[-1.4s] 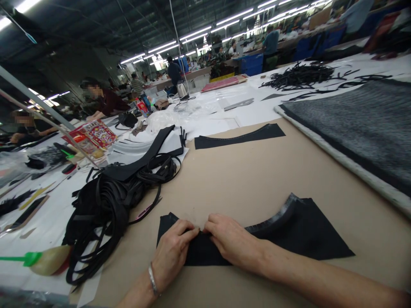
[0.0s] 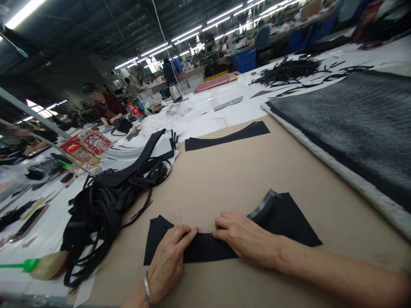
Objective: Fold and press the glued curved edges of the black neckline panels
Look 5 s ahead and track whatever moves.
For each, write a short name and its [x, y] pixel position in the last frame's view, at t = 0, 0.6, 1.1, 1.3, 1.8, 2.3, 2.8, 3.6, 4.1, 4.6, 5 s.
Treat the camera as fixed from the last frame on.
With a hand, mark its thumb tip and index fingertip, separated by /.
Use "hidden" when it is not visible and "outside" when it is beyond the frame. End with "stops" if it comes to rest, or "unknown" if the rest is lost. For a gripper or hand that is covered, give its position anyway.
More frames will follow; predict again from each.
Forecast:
black curved neckline panel: [225, 246] [215, 252] [225, 253] [228, 252] [233, 253] [234, 256] [235, 256] [235, 255] [236, 256] [233, 253] [232, 253]
left hand: [182, 245]/[200, 231] [194, 257]/[203, 239] [216, 245]/[227, 235] [216, 243]/[230, 237] [219, 257]/[230, 238] [223, 256]/[231, 237] [225, 258]/[235, 239] [234, 250]/[245, 240] [239, 257]/[247, 239] [234, 253]/[243, 234] [242, 253]/[250, 238]
right hand: [221, 238]/[216, 242] [221, 247]/[213, 233] [234, 240]/[229, 238] [239, 237]/[232, 239] [243, 238]/[238, 244] [244, 239]/[237, 244] [247, 240]/[244, 243] [256, 243]/[251, 241] [258, 242]/[260, 244] [257, 245]/[258, 244] [263, 251]/[260, 240]

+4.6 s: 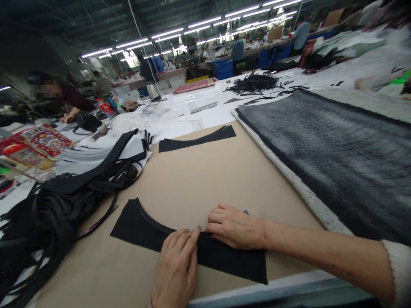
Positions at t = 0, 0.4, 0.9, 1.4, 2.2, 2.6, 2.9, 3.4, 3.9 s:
left hand: [193, 246]/[201, 228] [200, 245]/[209, 231] [207, 235]/[220, 228] [210, 242]/[221, 229] [215, 248]/[220, 231] [225, 235]/[232, 227] [227, 232]/[238, 230] [230, 234]/[240, 229] [233, 236]/[245, 226]
right hand: [213, 237]/[214, 236] [217, 241]/[216, 231] [227, 234]/[221, 232] [234, 233]/[230, 233] [238, 235]/[238, 235] [241, 237]/[238, 226] [247, 229]/[244, 224] [252, 228]/[242, 223] [254, 226]/[248, 227]

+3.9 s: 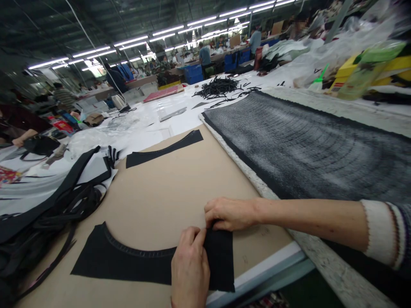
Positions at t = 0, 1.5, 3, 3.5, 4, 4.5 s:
black curved neckline panel: [153, 267] [154, 265] [143, 268] [134, 283] [137, 279] [128, 284]
left hand: [196, 245]/[208, 231] [204, 249]/[214, 229] [204, 258]/[210, 234] [165, 270]/[171, 247] [168, 274]/[172, 253] [156, 281]/[164, 257]
right hand: [215, 229]/[209, 232] [228, 219]/[220, 224] [237, 240]/[209, 228] [236, 234]/[207, 228] [199, 255]/[178, 249] [200, 255]/[175, 250]

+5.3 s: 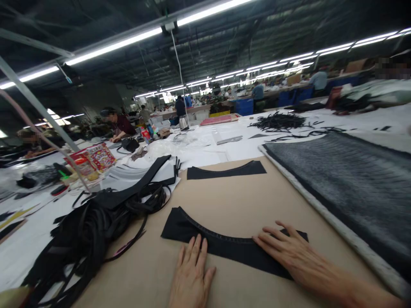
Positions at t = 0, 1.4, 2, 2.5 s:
black curved neckline panel: [230, 249] [222, 171] [244, 177] [269, 185]
left hand: [209, 266]/[207, 242] [209, 169]/[209, 168] unknown
right hand: [283, 251]/[253, 243] [241, 166]/[237, 166] [240, 180]/[235, 179] unknown

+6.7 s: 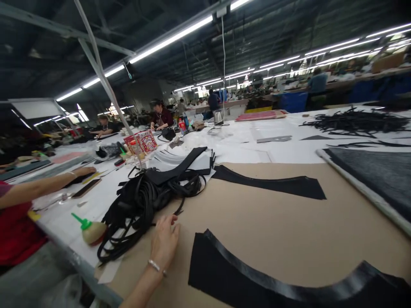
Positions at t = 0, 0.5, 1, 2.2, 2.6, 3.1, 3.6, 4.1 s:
black curved neckline panel: [292, 298] [292, 298] [292, 298] [278, 305] [279, 305] [278, 301] [280, 302] [280, 304]
thin black strip: hidden [179, 202] [219, 250] outside outside outside outside outside
left hand: [177, 225]/[178, 221] [179, 204]/[178, 207] [211, 245]/[213, 249] outside/[274, 302] [236, 307]/[245, 279] [222, 298]/[223, 269] [212, 283]/[213, 259] [210, 280]/[209, 254]

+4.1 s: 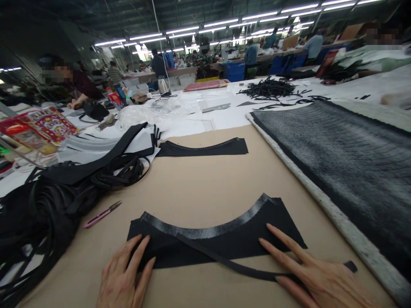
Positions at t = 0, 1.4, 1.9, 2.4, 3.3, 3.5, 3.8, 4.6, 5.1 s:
thin black strip: [247, 271] hidden hidden [223, 279] [211, 237] stops
left hand: [150, 261]/[148, 238] [140, 262]/[138, 241] unknown

